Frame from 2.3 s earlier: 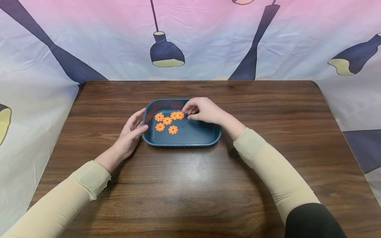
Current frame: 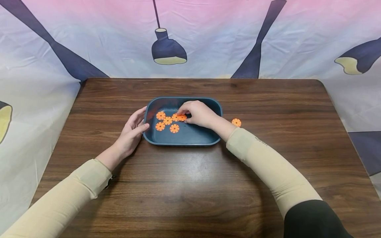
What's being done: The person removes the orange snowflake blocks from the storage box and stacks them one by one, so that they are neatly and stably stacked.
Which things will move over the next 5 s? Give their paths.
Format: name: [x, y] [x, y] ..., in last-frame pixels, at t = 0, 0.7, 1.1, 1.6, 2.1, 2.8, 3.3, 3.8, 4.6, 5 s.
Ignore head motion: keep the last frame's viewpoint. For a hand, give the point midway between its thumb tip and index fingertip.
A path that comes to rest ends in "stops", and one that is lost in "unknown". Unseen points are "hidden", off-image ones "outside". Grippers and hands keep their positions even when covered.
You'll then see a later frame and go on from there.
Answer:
orange snowflake block: [182, 118] [181, 116] [185, 111] [202, 108] [223, 112] [236, 121] stops
right hand: [175, 118] [176, 113] [182, 109] [199, 106] [220, 108] [233, 116] [234, 117] [234, 118] [231, 114] [220, 107]

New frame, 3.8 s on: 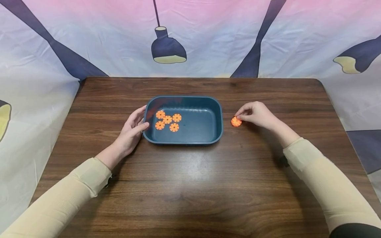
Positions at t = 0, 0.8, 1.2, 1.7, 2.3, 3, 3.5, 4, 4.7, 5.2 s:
right hand: [233, 117] [231, 113] [220, 106] [203, 104] [186, 110] [176, 116] [171, 117] [170, 119] [171, 121] [174, 121]

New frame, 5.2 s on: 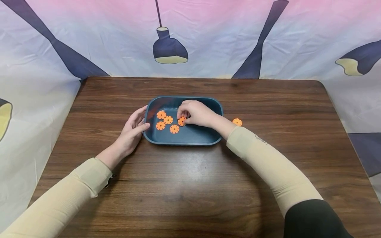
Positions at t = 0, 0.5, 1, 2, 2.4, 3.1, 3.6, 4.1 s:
orange snowflake block: [182, 122] [185, 118] [201, 112] [234, 112] [237, 119] [238, 122] stops
right hand: [175, 121] [180, 117] [197, 110] [230, 108] [234, 115] [235, 118] stops

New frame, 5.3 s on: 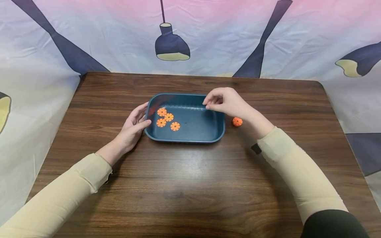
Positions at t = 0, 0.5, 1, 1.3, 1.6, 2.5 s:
right hand: [202, 105] [185, 115] [175, 121] [172, 123] [169, 125] [169, 127]

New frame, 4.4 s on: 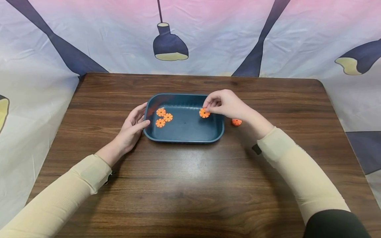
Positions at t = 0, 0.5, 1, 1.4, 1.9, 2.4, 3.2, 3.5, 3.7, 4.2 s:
orange snowflake block: [204, 113] [222, 112] [235, 115] [238, 117] [237, 119] stops
right hand: [200, 109] [220, 108] [232, 111] [235, 114] [235, 115] [235, 116] [232, 113] [227, 108] [220, 105] [201, 103]

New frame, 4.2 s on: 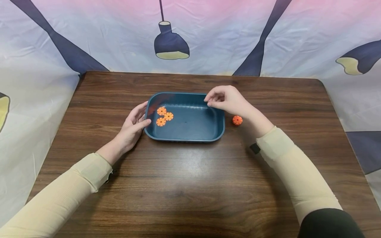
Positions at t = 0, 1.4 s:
right hand: [202, 102] [172, 115]

